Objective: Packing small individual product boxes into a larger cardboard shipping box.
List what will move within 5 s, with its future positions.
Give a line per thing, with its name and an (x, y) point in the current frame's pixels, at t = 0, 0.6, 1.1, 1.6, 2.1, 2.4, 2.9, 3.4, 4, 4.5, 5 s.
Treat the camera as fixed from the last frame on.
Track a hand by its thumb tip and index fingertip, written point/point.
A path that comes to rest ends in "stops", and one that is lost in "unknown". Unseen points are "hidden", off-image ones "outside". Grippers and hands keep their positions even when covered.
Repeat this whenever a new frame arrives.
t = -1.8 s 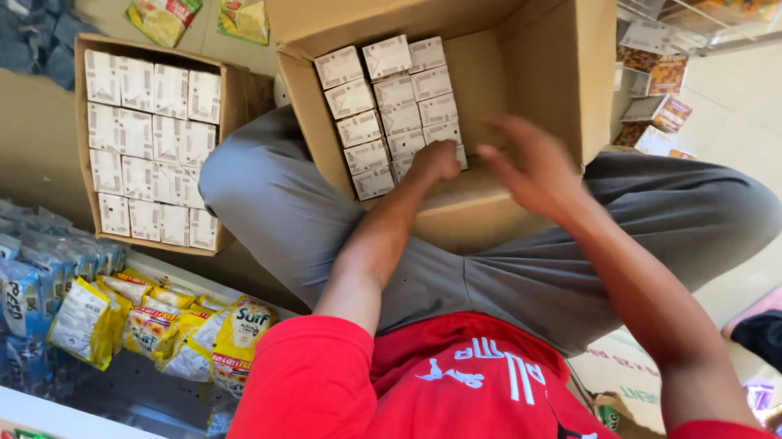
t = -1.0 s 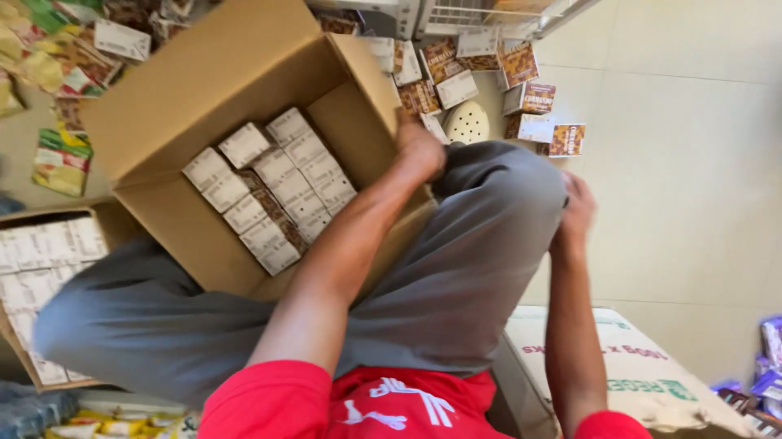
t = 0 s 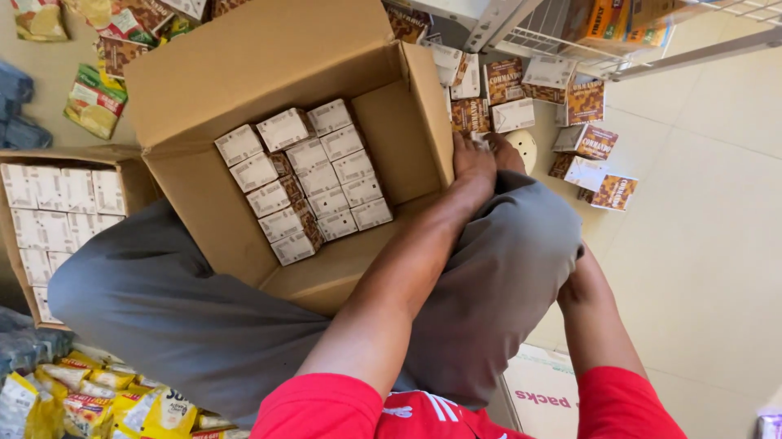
brown and white Commando match pack: (479, 143) (549, 129) (312, 159) (315, 172) (318, 151) (312, 152) (307, 153) (307, 156) (305, 160) (292, 146) (292, 146)
left hand: (485, 170)/(482, 148) (543, 201)/(529, 113) (324, 186)/(260, 157) (295, 181)/(279, 171) (297, 169)/(283, 157) (288, 172)/(274, 159) (293, 174)/(276, 166) (302, 178)/(285, 168) (308, 190)/(292, 177) (301, 186)/(289, 173) (497, 151)/(504, 126)
right hand: (481, 152)/(489, 137) (589, 112)/(567, 108) (319, 155)/(331, 145) (314, 144)/(326, 162) (332, 146)/(334, 142) (329, 155)/(329, 145) (327, 160)/(329, 151) (332, 152)/(329, 150) (320, 177)/(323, 166) (293, 183)/(293, 165) (569, 100)/(569, 93)

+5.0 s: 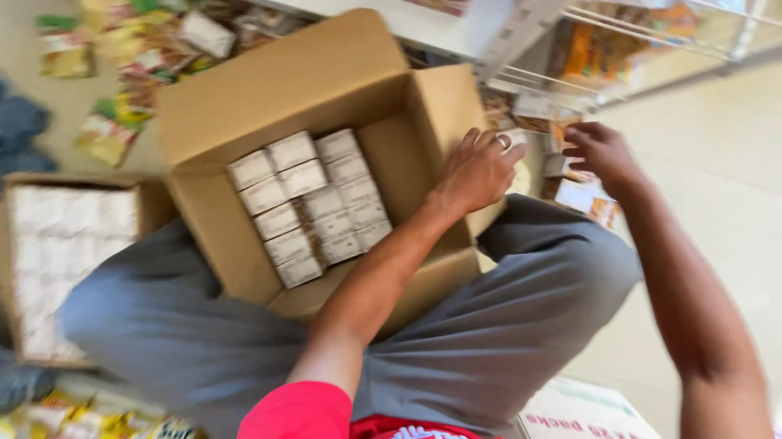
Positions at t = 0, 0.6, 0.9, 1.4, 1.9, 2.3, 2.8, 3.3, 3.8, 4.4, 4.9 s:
brown and white Commando match pack: (518, 136) (518, 127) (514, 123) (521, 132) (584, 143) (484, 116) (341, 168) (342, 183) (335, 182) stops
left hand: (508, 168)/(514, 147) (513, 145)/(505, 122) (504, 152)/(499, 111) (530, 153)/(501, 116) (580, 157)/(553, 116) (472, 150)/(433, 103) (342, 185)/(311, 165) (333, 196)/(312, 183) (331, 195)/(313, 186) (338, 194)/(314, 183) (339, 193)/(320, 183)
right hand: (565, 132)/(564, 128) (525, 139)/(535, 128) (521, 143)/(528, 125) (531, 138)/(532, 133) (597, 160)/(605, 154) (509, 142)/(520, 127) (364, 177)/(360, 163) (362, 192)/(355, 179) (352, 197)/(349, 177) (350, 199)/(344, 176) (345, 195)/(342, 173)

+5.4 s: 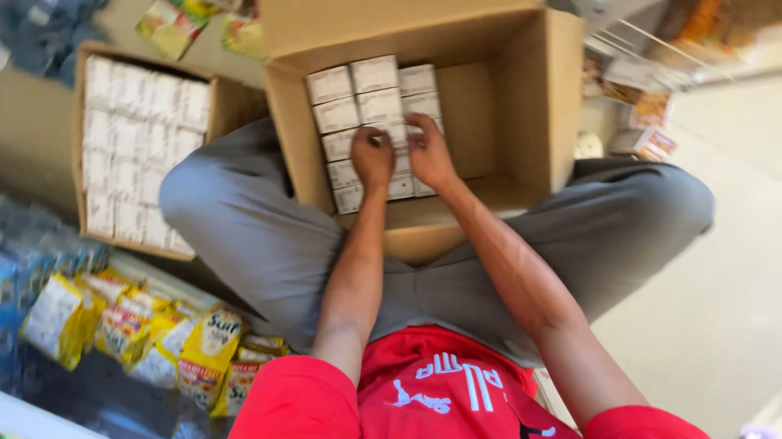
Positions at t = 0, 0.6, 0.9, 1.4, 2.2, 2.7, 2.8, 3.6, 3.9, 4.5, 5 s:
brown and white Commando match pack: (387, 132) (378, 156) stops
brown and white Commando match pack: (618, 195) (618, 195) (618, 195) (618, 195) (613, 202) (607, 201) (626, 206) (467, 163) (421, 159) (394, 149) (396, 176)
left hand: (387, 134)/(381, 135) (562, 170)/(560, 163) (612, 186)/(615, 169) (608, 181)/(612, 155) (617, 185)/(616, 160) (632, 188)/(628, 167) (642, 190)/(638, 170) (423, 172)/(428, 149) (382, 154)/(385, 153) (361, 133)/(364, 143) (397, 177)/(386, 183)
right hand: (414, 142)/(408, 116) (732, 279)/(740, 265) (650, 275)/(663, 272) (630, 215)/(674, 210) (633, 187)/(661, 202) (629, 213)/(624, 213) (657, 221)/(640, 212) (522, 133)/(485, 139) (448, 125)/(434, 133) (410, 129)/(407, 130) (410, 174)/(410, 173)

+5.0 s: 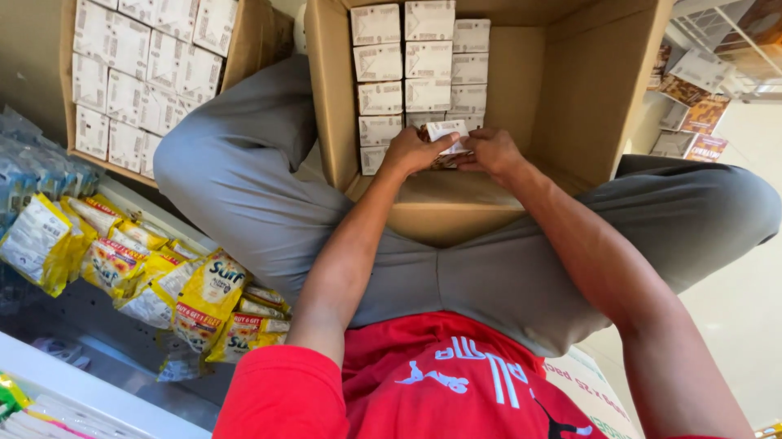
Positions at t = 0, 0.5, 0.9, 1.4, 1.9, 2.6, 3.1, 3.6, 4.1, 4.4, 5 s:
brown and white Commando match pack: (446, 137) (446, 131) (439, 127) (435, 124) (436, 121) hidden hidden (431, 150) stops
brown and white Commando match pack: (692, 209) (692, 209) (692, 209) (692, 209) (692, 209) (692, 209) (692, 209) (692, 209) (679, 205) (668, 169) outside
brown and white Commando match pack: (690, 148) (690, 148) (690, 148) (690, 148) (690, 148) (690, 148) (690, 148) (690, 148) (649, 176) hidden hidden
left hand: (457, 139)/(439, 143) (450, 126)/(421, 119) (438, 124)/(421, 118) (423, 129)/(413, 113) (423, 135)/(414, 112) (427, 135)/(416, 121) (589, 155)/(596, 138) (711, 191)/(717, 172) (694, 195)/(698, 171) (693, 197)/(700, 173) outside
right hand: (465, 137)/(463, 137) (462, 132)/(462, 133) (459, 133)/(459, 128) (461, 136)/(451, 121) (459, 140)/(446, 117) (443, 142)/(461, 106) outside (726, 190)/(714, 223) (675, 176)/(685, 190) (680, 173)/(691, 173) outside

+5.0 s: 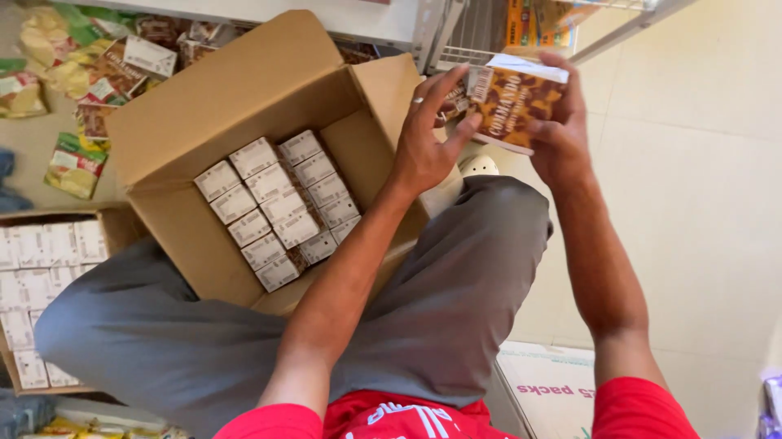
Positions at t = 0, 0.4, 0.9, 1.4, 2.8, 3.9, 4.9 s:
brown and white Commando match pack: (516, 104) (372, 212) (249, 183) (277, 182) (321, 216) (325, 231) (325, 227)
left hand: (476, 117)/(462, 66) (374, 213)/(350, 124) (267, 211)/(226, 152) (272, 192)/(271, 180) (320, 222)/(316, 228) (313, 241)/(311, 246) (334, 249)/(331, 234)
right hand: (531, 127)/(544, 59) (428, 225)/(456, 106) (292, 166)/(283, 145) (299, 185)/(285, 145) (330, 212)/(335, 208) (352, 226)/(339, 220) (347, 242)/(346, 230)

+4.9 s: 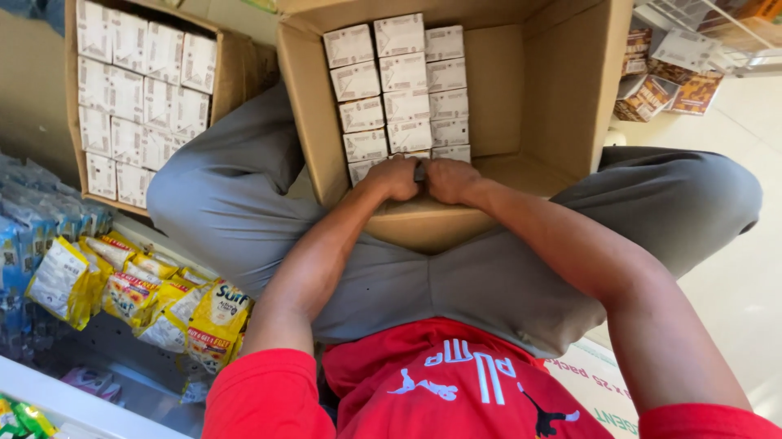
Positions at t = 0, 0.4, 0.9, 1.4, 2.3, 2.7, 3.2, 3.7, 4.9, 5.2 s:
brown and white Commando match pack: (413, 159) (415, 164) (419, 173) stops
brown and white Commando match pack: (643, 98) (643, 98) (643, 98) (643, 98) (645, 119) (636, 114) (645, 122) (739, 124) (461, 22) (458, 20)
left hand: (416, 187)/(414, 167) (412, 179)/(420, 146) (502, 125)/(498, 80) (608, 153)/(597, 138) (607, 143)/(601, 138) (605, 146)/(600, 140) (597, 148)/(593, 146) (688, 167)/(745, 98) (450, 35)/(436, 32) (454, 37)/(448, 29)
right hand: (431, 184)/(430, 168) (420, 209)/(420, 179) outside (634, 127)/(674, 97) (647, 108)/(672, 112) (616, 121)/(660, 114) (640, 128)/(683, 109) outside/(751, 92) (477, 31)/(481, 28) (479, 31)/(482, 29)

